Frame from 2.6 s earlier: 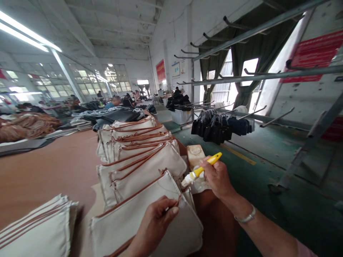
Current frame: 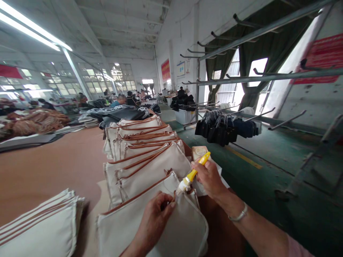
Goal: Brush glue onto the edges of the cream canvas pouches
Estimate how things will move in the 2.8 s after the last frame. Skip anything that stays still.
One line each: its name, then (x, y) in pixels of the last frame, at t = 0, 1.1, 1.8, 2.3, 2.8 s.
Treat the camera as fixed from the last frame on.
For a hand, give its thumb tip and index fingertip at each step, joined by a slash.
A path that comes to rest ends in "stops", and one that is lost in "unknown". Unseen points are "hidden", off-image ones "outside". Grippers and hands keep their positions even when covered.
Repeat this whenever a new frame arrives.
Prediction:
yellow-handled glue brush: (193, 173) (207, 180) (213, 187) (218, 192) (235, 198)
cream canvas pouch with brown zipper: (169, 234) (168, 256) outside (46, 233) (46, 233)
left hand: (176, 202)/(175, 207) (179, 213)/(176, 211) outside (127, 194)/(127, 191) (154, 189)/(152, 193)
right hand: (192, 163)/(192, 169) (206, 170)/(210, 178) unknown

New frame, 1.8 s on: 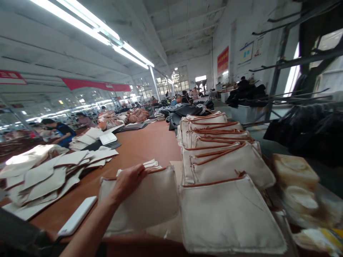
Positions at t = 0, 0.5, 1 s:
cream canvas pouch with brown zipper: (140, 202) (159, 175) (159, 175)
left hand: (146, 170)/(142, 176) (203, 173)/(202, 170) (229, 179)/(226, 181)

